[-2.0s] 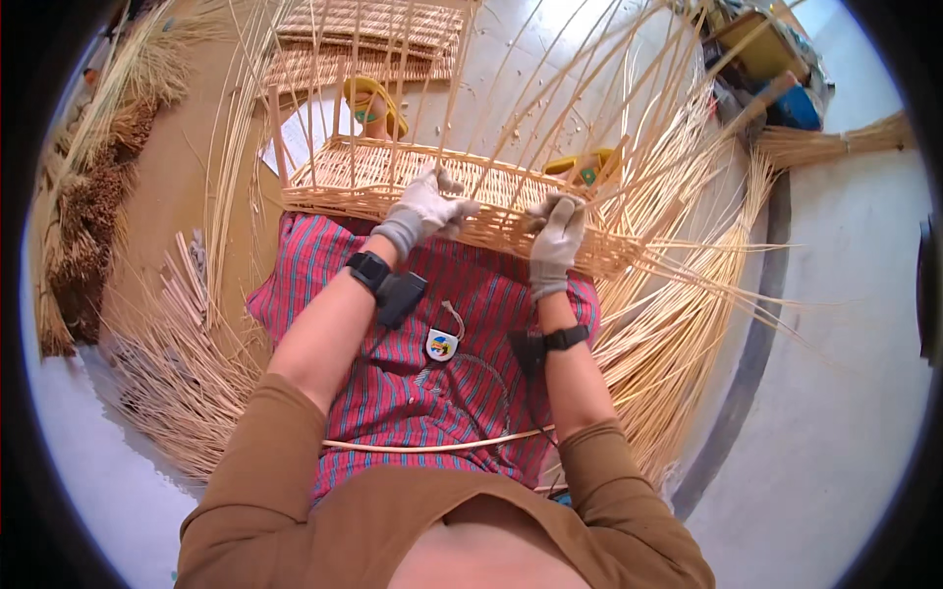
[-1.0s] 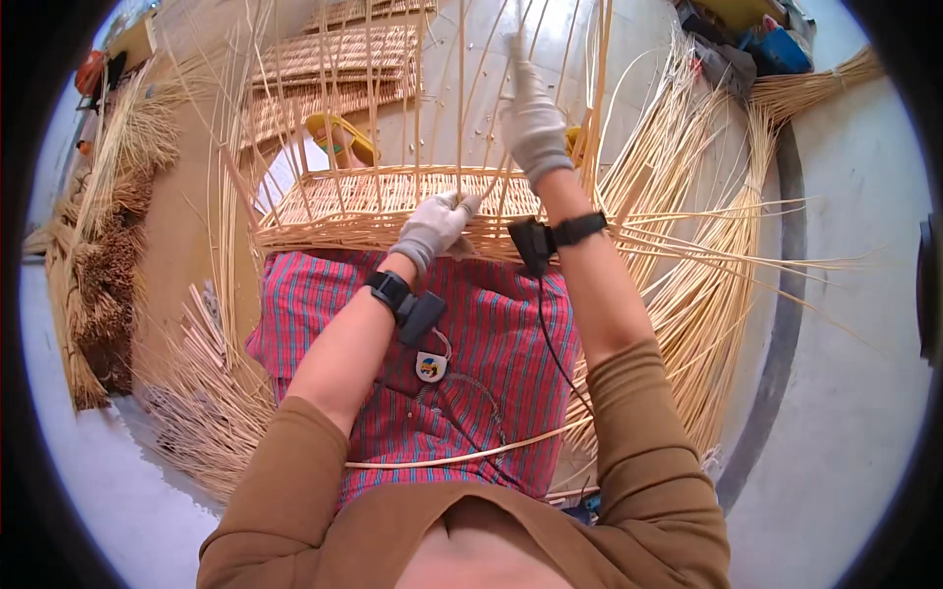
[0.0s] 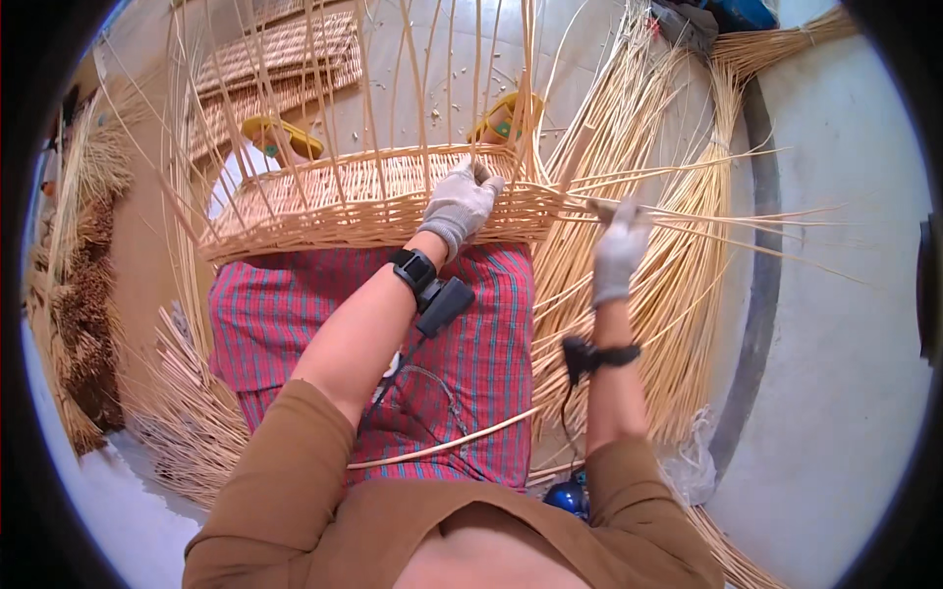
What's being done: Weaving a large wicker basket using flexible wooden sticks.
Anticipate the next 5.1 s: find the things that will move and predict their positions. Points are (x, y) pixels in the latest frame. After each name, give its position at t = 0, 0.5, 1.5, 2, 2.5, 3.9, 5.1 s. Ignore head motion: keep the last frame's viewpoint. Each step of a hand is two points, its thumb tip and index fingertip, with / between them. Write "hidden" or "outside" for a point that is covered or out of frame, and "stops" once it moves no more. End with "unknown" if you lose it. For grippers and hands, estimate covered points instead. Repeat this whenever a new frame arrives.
unfinished wicker basket: (380, 203) (378, 209) (320, 220) (301, 217) (314, 213) (342, 215) (351, 209)
long pale wicker strand: (449, 443) (449, 443) (393, 218) (407, 226) (400, 227) (374, 167) (404, 178)
left hand: (498, 181)/(482, 182) (371, 279)/(379, 263) (227, 246)/(218, 227) (229, 248)/(212, 222) (219, 236)/(209, 221) (262, 209)/(248, 231) (336, 201)/(317, 211)
right hand: (632, 192)/(627, 190) (450, 356)/(437, 325) (364, 218)/(369, 222) (349, 226)/(359, 231) (348, 228)/(354, 231) (325, 200)/(327, 191) (370, 166)/(350, 200)

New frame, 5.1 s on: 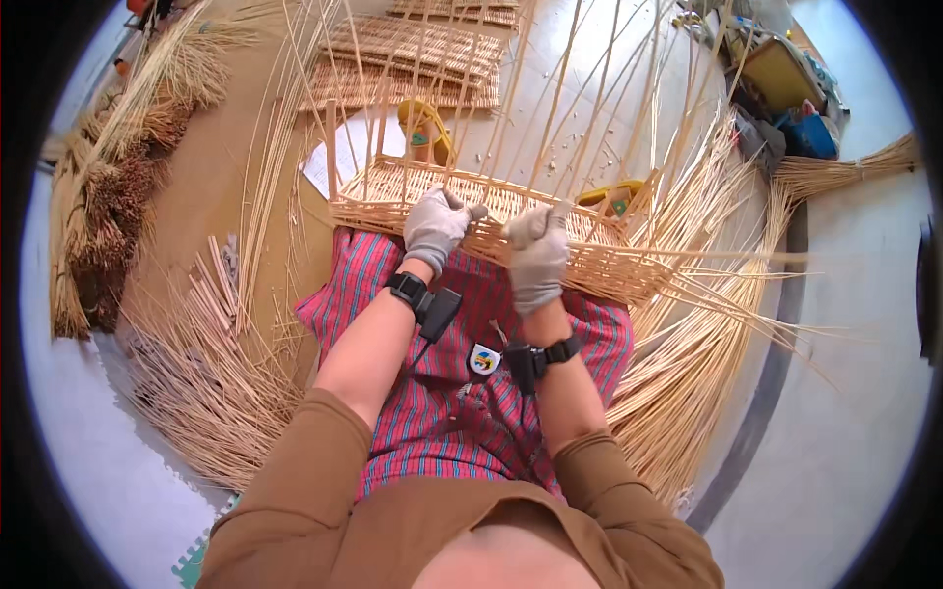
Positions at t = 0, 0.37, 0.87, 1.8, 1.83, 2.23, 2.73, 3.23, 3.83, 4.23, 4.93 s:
long pale wicker strand: (560, 218) (582, 242) (569, 131) (644, 178) (639, 168) (672, 281) (688, 206) (672, 258) (646, 257) hidden hidden
left hand: (481, 211)/(455, 213) (465, 188)/(446, 184) (522, 211)/(504, 223) (578, 223)/(560, 224) (576, 217)/(556, 224) (567, 217)/(550, 207) (621, 233)/(606, 245) (615, 274)/(645, 229) (607, 224)/(609, 211) (694, 219)/(693, 165) (314, 146)/(345, 172)
right hand: (550, 199)/(515, 218) (577, 227)/(578, 225) (583, 124)/(603, 83) (652, 176)/(674, 155) (644, 145)/(671, 108) (696, 302)/(698, 295) (700, 169)/(706, 147) (714, 245)/(713, 240) (656, 230)/(662, 218) (634, 240)/(651, 244) (688, 236)/(698, 248)

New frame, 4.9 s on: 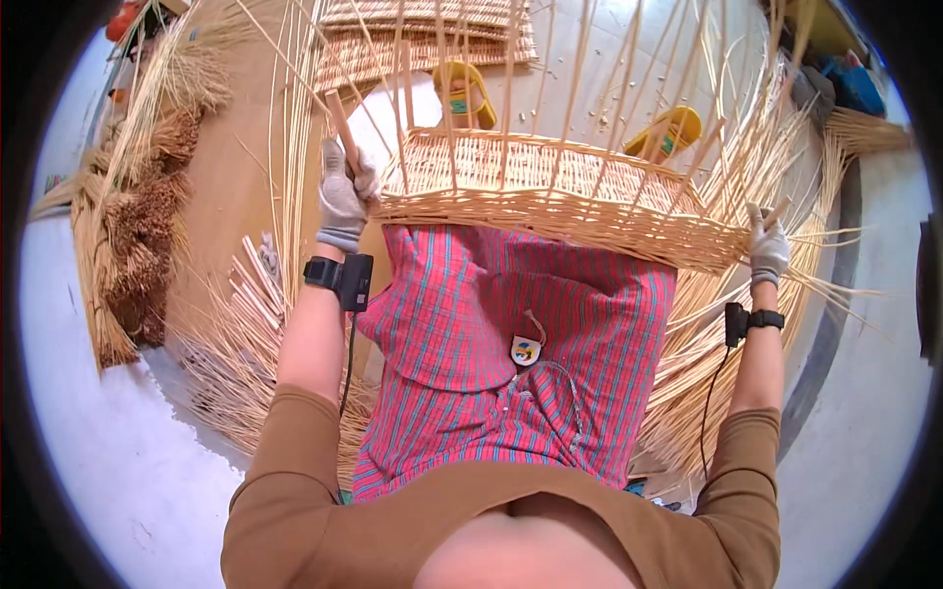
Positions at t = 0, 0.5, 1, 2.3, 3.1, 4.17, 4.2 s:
unfinished wicker basket: (545, 196) (554, 199) (576, 210) (663, 232) stops
left hand: (321, 144)/(363, 164) (328, 138)/(376, 152) (480, 209)/(477, 162) (578, 452)/(588, 440) (588, 427)/(582, 431) stops
right hand: (750, 204)/(759, 214) (752, 210)/(778, 211) (468, 159)/(463, 155) (652, 385)/(650, 384) (663, 379)/(658, 380) (664, 393)/(664, 385) (663, 393)/(664, 385)

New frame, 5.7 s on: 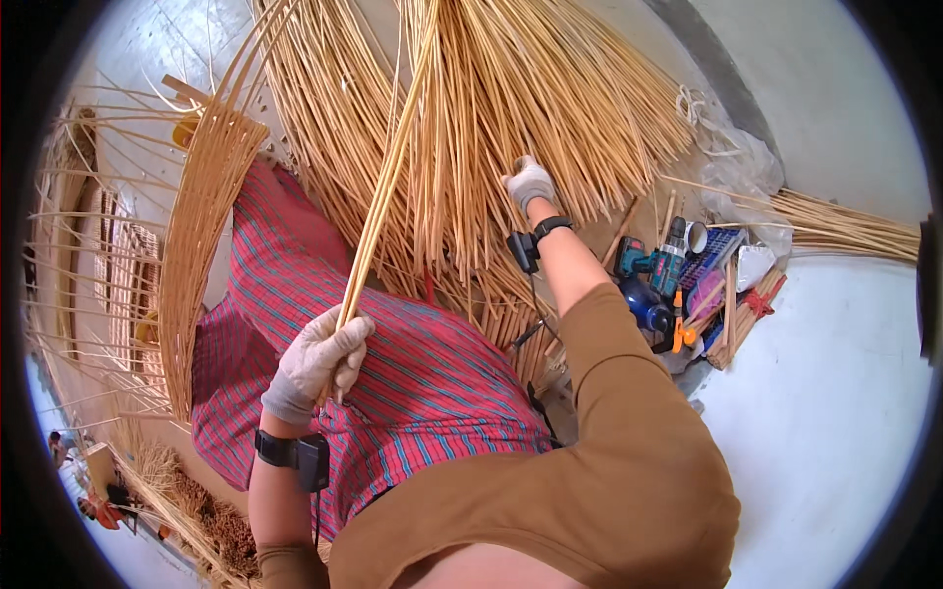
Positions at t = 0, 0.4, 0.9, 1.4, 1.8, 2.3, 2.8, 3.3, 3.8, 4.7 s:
handful of wicker sticks: (383, 199) (383, 199) (384, 202) (392, 189) (384, 210) (356, 207) (354, 206) (353, 213) (371, 174) (360, 173)
left hand: (357, 320)/(366, 330) (356, 320)/(373, 323) (356, 318)/(375, 317) (353, 315)/(370, 318) (368, 346)/(382, 329) (339, 330)/(345, 317) (326, 315)/(329, 309) (329, 315)/(332, 310) (329, 319)/(328, 314) (327, 331)/(321, 313)
right hand: (505, 176)/(519, 167) (547, 159)/(559, 155) (539, 182)/(546, 176) (490, 186)/(496, 195) (342, 311)/(363, 319) (372, 244)/(366, 221) (556, 192)/(550, 187) (525, 193)/(524, 184) (587, 169)/(600, 157) (410, 224)/(418, 219)

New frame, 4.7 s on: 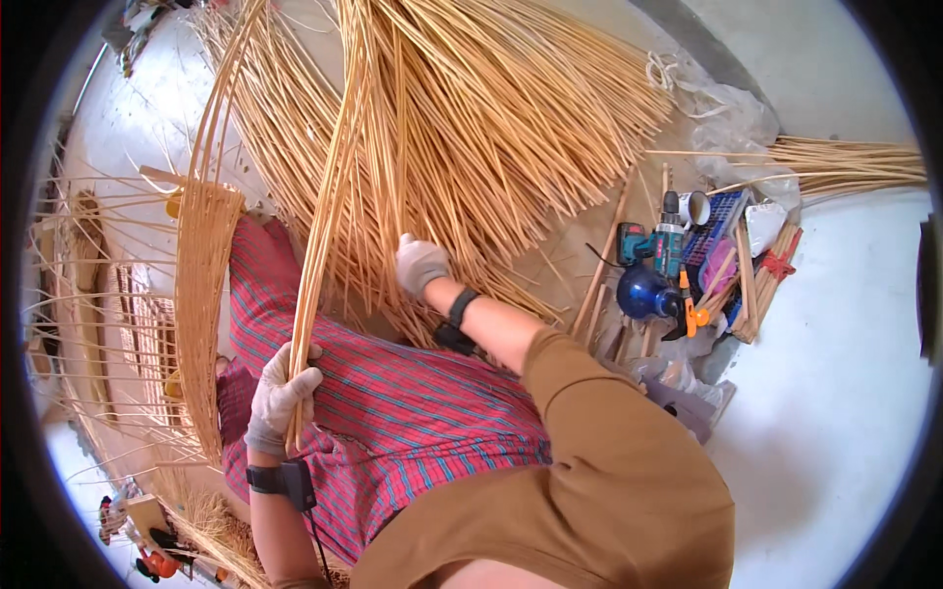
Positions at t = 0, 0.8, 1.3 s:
handful of wicker sticks: (324, 221) (330, 227) (315, 246)
left hand: (317, 371)/(314, 355) (321, 370)/(319, 353) (314, 396)/(312, 389)
right hand: (401, 253)/(408, 247) (556, 197)/(555, 185) (544, 182)/(535, 156)

